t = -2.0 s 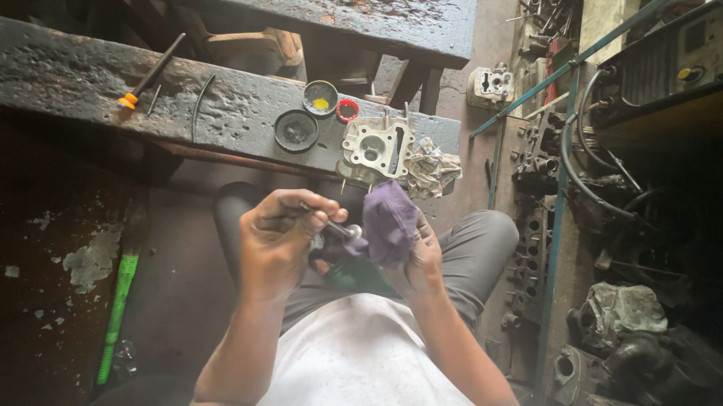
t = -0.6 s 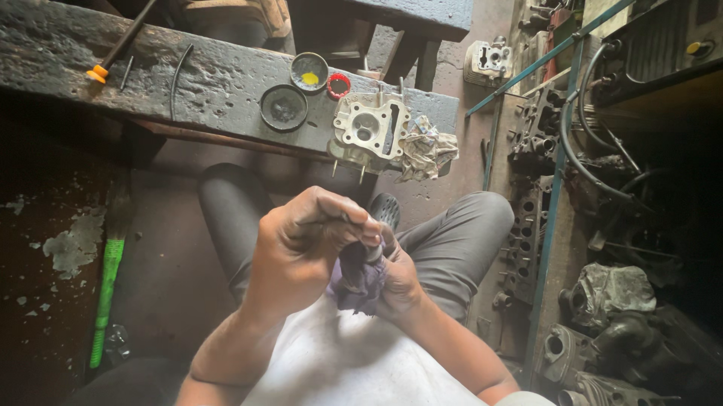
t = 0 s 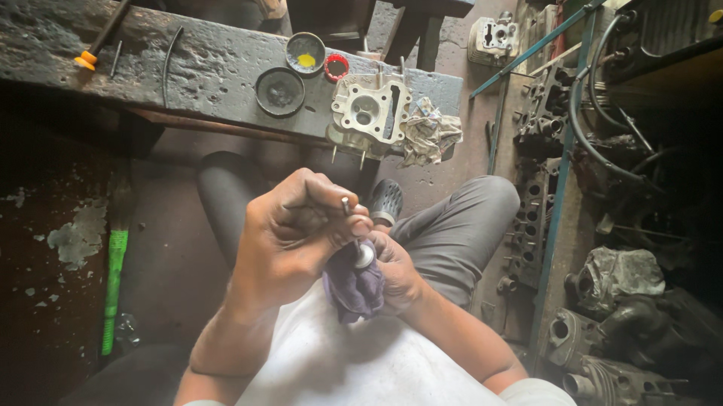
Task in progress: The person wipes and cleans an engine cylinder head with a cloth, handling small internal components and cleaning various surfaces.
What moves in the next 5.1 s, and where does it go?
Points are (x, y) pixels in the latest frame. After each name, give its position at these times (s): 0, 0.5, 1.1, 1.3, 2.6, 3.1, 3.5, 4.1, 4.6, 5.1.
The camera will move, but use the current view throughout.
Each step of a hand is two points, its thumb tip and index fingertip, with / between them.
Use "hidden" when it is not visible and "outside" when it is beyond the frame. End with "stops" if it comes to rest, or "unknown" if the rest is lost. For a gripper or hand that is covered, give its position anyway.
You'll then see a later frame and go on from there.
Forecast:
purple cloth: (354, 284) (351, 284) (351, 281) (354, 282) (344, 272) (363, 234) (411, 232) (417, 227) (423, 209) (421, 192)
metal engine valve: (358, 241) (362, 244) (364, 253) (365, 246) (355, 248) (276, 135) (245, 90) (225, 90) stops
left hand: (358, 224)/(345, 210) (356, 229)/(337, 215) (357, 229)/(350, 208) (349, 228)/(361, 210) (358, 227)/(338, 211) (309, 137)/(309, 125) (246, 83)/(239, 72) (304, 59)/(287, 28) (389, 76)/(377, 83) (392, 49)/(374, 73)
right hand: (363, 267)/(351, 270) (368, 263)/(350, 229) (371, 264)/(351, 236) (374, 267)/(349, 246) (366, 247)/(349, 220) (393, 229)/(377, 215) (443, 230)/(434, 230) (445, 225)/(432, 214) (432, 204)/(426, 185) (429, 189)/(424, 175)

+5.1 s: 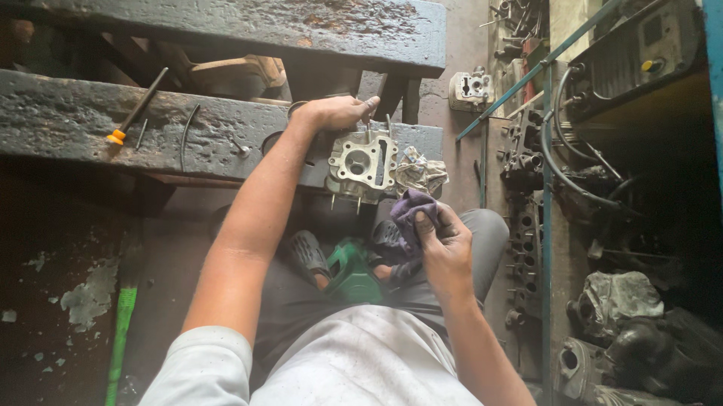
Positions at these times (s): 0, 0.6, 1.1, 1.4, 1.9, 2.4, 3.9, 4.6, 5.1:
purple cloth: (411, 217) (409, 222) (402, 208) (402, 184) (358, 147) (406, 156) (356, 251) (366, 293) (368, 279)
metal engine valve: hidden hidden hidden hidden hidden hidden (369, 239) (356, 248) (366, 250)
silver engine cylinder head: (363, 164) (363, 164) (363, 164) (360, 162) (350, 156) (356, 154) stops
left hand: (378, 100)/(366, 120) (341, 122)/(340, 117) (380, 104)/(375, 108) (384, 119)/(374, 127) (373, 126)/(370, 130) (393, 102)/(386, 106) (331, 230)/(328, 208) (370, 257)/(351, 249) (350, 243)/(353, 233)
right hand: (418, 213)/(412, 202) (418, 216)/(412, 205) (404, 206)/(399, 190) (401, 184)/(404, 163) (349, 154)/(356, 143) (405, 158)/(414, 141) (387, 275)/(390, 261) (389, 283)/(370, 257) (394, 270)/(393, 251)

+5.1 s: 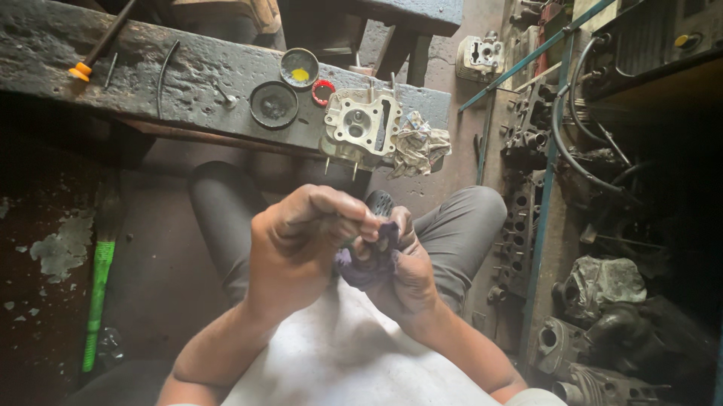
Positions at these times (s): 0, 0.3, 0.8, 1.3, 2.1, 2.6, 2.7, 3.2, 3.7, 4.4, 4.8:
purple cloth: (367, 262) (367, 270) (358, 245) (426, 228) (373, 195) (440, 219) (426, 221) (366, 178) (366, 143) (369, 168) (357, 143)
metal engine valve: (371, 232) (357, 220) (333, 199) (226, 101) (218, 105) stops
left hand: (352, 222)/(357, 211) (379, 244)/(345, 228) (294, 184)/(289, 164) (222, 94)/(213, 83) (362, 140)/(358, 125) (392, 76)/(372, 84) (383, 68)/(364, 79) (385, 83)/(358, 85) (382, 93)/(365, 72) (381, 100)/(362, 87) (380, 99)/(361, 83)
right hand: (397, 254)/(396, 232) (382, 258)/(380, 241) (397, 241)/(379, 217) (451, 223)/(455, 215) (412, 225)/(398, 218) (468, 216)/(450, 208) (449, 215)/(439, 199) (375, 161)/(364, 155) (364, 153)/(360, 148) (365, 158)/(359, 153) (355, 163)/(357, 161)

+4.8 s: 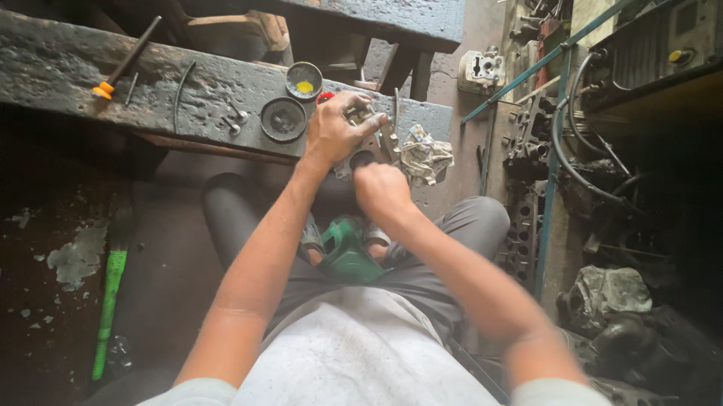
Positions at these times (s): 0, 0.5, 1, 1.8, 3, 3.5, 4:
purple cloth: (363, 161) (372, 215) (404, 178) (399, 183) (361, 218) (364, 171) (357, 172)
right hand: (361, 180)/(363, 178) (372, 198)/(364, 192) (361, 187)/(362, 185) (361, 186)/(365, 184) (375, 191)/(368, 182) (356, 178)/(361, 172) (350, 189)/(353, 186)

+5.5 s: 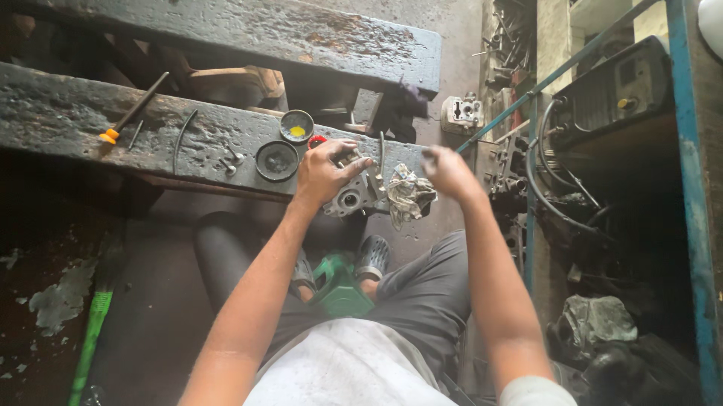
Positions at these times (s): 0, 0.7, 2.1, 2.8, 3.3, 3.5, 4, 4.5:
purple cloth: (407, 104) (397, 116) stops
dirty white rag: (409, 194) (384, 230) (342, 222) (384, 235) (398, 218) (352, 230) (358, 201) (349, 207)
left hand: (369, 163)/(355, 147) (385, 228)/(373, 206) (381, 170)/(365, 160) (380, 156)/(361, 157) stops
right hand: (423, 164)/(424, 150) (390, 245)/(400, 234) (347, 229)/(347, 227) (399, 220)/(384, 208) (351, 219)/(354, 216) (353, 203)/(351, 203) (359, 206)/(361, 202) (351, 210)/(352, 209)

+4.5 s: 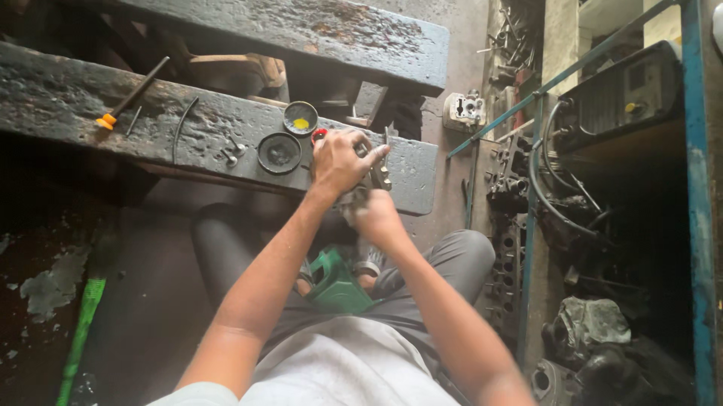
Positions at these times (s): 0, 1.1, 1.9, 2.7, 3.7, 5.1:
dirty white rag: (355, 205) (370, 221) (358, 226) (361, 238) (349, 218) (351, 220)
right hand: (357, 209)/(358, 208) (365, 196)/(357, 199) (354, 201)/(348, 202) (381, 220)/(366, 213) (352, 213)/(353, 207) (354, 217)/(355, 214)

